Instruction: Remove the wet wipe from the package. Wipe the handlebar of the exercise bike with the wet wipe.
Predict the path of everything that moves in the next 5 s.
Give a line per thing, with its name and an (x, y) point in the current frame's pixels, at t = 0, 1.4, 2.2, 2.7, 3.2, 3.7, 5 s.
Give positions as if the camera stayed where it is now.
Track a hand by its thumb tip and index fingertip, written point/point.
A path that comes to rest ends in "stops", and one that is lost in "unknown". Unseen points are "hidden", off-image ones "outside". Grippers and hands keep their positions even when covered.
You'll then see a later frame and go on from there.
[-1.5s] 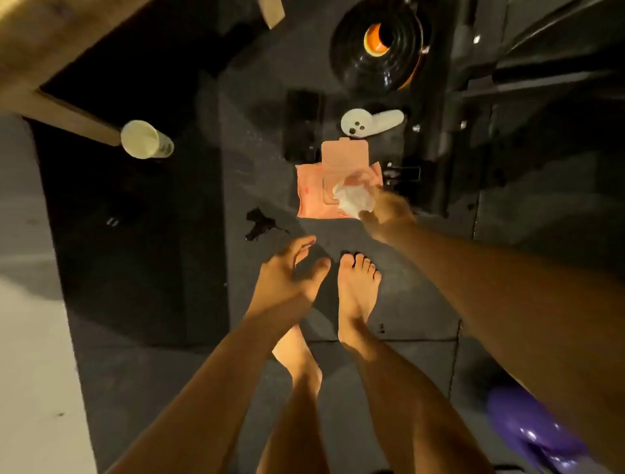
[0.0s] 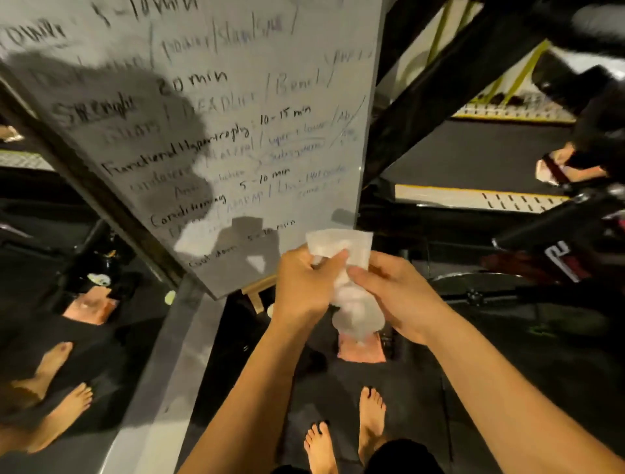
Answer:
white wet wipe: (347, 279) outside outside outside outside outside outside
left hand: (347, 252)/(344, 257) outside outside outside outside outside outside
right hand: (348, 266)/(338, 264) outside outside outside outside outside outside

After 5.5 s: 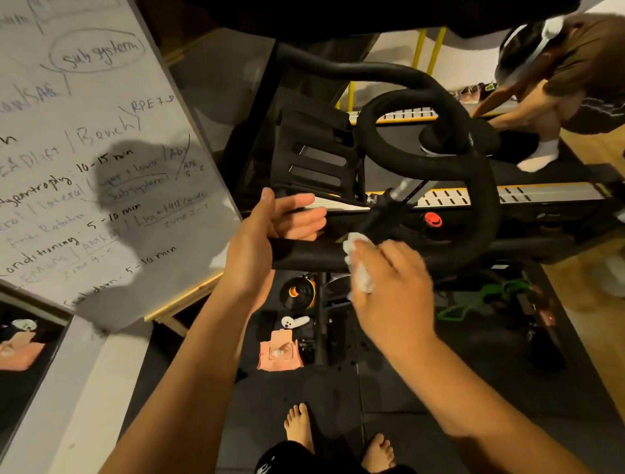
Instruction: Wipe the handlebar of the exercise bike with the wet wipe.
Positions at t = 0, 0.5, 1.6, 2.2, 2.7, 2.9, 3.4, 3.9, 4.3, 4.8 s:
white wet wipe: (357, 262) (450, 241) (283, 217) (374, 258) (370, 250) (340, 247) (357, 255) (332, 246) (333, 280) (303, 272)
left hand: (267, 193)/(310, 203) (335, 286)/(325, 231) (299, 266)/(265, 218) (343, 302)/(355, 269) (354, 276)/(359, 263) (331, 280)/(348, 261) (344, 284)/(348, 254) (332, 250)/(323, 260) (333, 269)/(322, 282) (292, 303)/(270, 291)
right hand: (360, 266)/(358, 245) (461, 249)/(463, 253) (267, 251)/(249, 250) (396, 254)/(390, 236) (371, 272)/(355, 229) (351, 278)/(325, 244) (368, 265)/(368, 258) (320, 216)/(312, 184) (332, 255)/(342, 260) (301, 282)/(296, 261)

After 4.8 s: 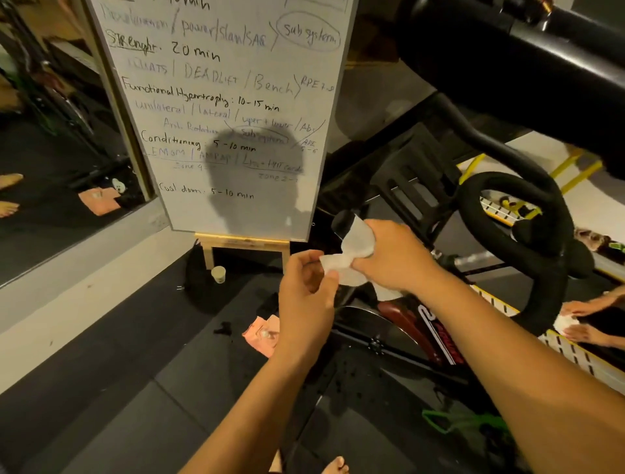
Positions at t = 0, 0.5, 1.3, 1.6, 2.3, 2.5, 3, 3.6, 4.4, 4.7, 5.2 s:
white wet wipe: (355, 254) (344, 248) (362, 234) (398, 225) (376, 246) (363, 252) (347, 220) (452, 311) (618, 292) (561, 255) (571, 221)
left hand: (333, 269)/(324, 249) (333, 258)/(340, 254) (351, 264)/(362, 266) (361, 262)/(365, 259) (315, 243)/(330, 246) (356, 270)/(361, 273) (276, 241)/(298, 244) (407, 300)/(408, 309) (609, 301)/(623, 311) (554, 266)/(566, 257) (559, 271)/(570, 265)
right hand: (348, 262)/(354, 245) (346, 247)/(358, 218) (389, 245)/(419, 267) (384, 211)/(377, 205) (380, 199)/(379, 197) (364, 236)/(373, 251) (372, 190)/(374, 202) (450, 278)/(455, 272) (604, 247)/(607, 244) (564, 273)/(558, 275) (574, 250)/(556, 239)

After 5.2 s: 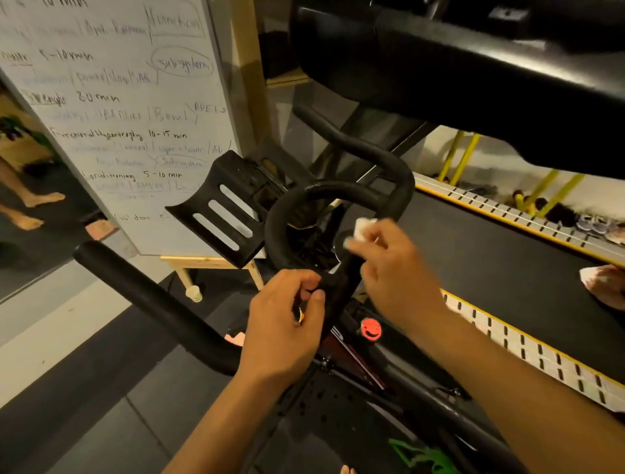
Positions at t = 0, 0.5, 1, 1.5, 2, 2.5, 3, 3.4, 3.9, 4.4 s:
white wet wipe: (363, 230) (377, 218) (384, 211) (390, 209) (400, 249) (348, 244) (340, 238) (327, 177) (280, 192) (289, 212)
left hand: (318, 290)/(324, 283) (350, 298)/(331, 249) (325, 232)/(311, 205) (320, 237)/(312, 206) (322, 237)/(313, 207) (267, 224)/(275, 207) (268, 227)/(268, 212) (256, 221)/(272, 216) (249, 220)/(274, 219) (228, 222)/(260, 219)
right hand: (368, 262)/(350, 251) (385, 228)/(375, 213) (397, 218)/(384, 208) (404, 218)/(391, 208) (410, 244)/(404, 239) (344, 250)/(339, 240) (339, 232)/(346, 244) (337, 182)/(328, 169) (301, 190)/(286, 190) (281, 198)/(278, 204)

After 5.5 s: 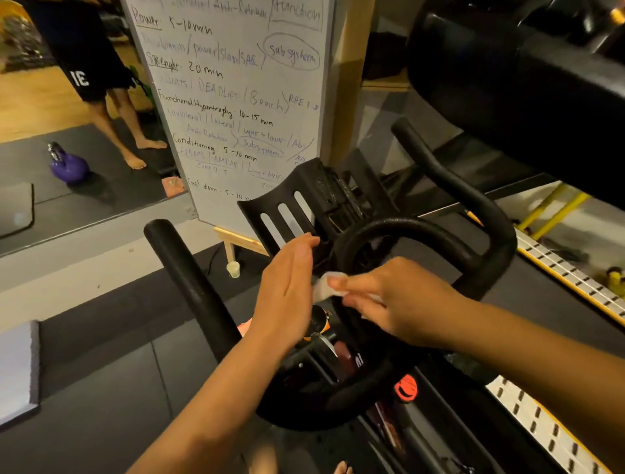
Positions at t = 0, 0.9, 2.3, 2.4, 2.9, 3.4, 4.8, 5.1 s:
white wet wipe: (329, 286) (429, 212) (488, 199) (490, 198) (485, 207) (463, 201) hidden (482, 195)
left hand: (300, 244)/(322, 236) (386, 235)/(385, 215) (506, 203)/(481, 211) (492, 217)/(460, 220) (478, 210)/(450, 220) (472, 203)/(453, 212) (468, 206)/(451, 209) (466, 207)/(451, 210)
right hand: (341, 294)/(317, 274) (451, 225)/(440, 227) (483, 194)/(485, 198) (481, 188)/(482, 189) (464, 223)/(477, 220) (417, 177)/(431, 177) (461, 171)/(459, 171) (459, 202)/(470, 209)

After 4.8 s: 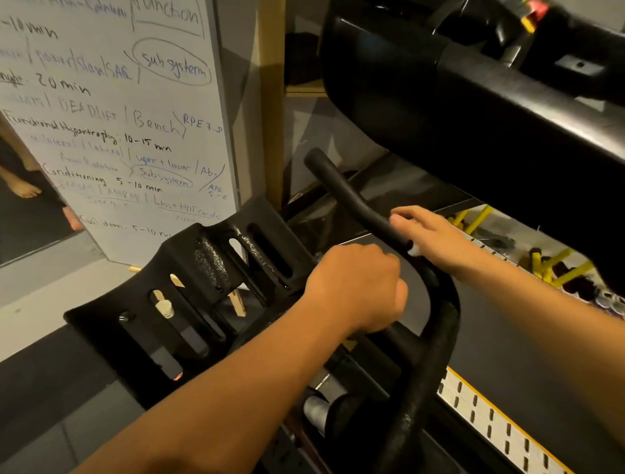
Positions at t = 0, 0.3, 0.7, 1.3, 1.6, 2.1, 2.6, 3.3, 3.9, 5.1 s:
white wet wipe: hidden (415, 238) (413, 236) (409, 233) (407, 231) (332, 181) (301, 142) (355, 206) (404, 265) (265, 320)
left hand: (399, 270)/(381, 274) (397, 271)/(381, 273) (399, 270)/(379, 276) (395, 267)/(377, 273) (389, 269)/(370, 281) (397, 267)/(376, 281) (394, 269)/(376, 273) (397, 266)/(379, 273) (398, 267)/(379, 278) (221, 320)/(193, 350)
right hand: (389, 214)/(388, 209) (391, 249)/(405, 253) (339, 216)/(349, 194) (338, 220)/(349, 202) (384, 243)/(397, 238) (338, 194)/(346, 161) (297, 136)/(290, 145) (317, 144)/(301, 179) (420, 242)/(396, 269) (357, 258)/(293, 274)

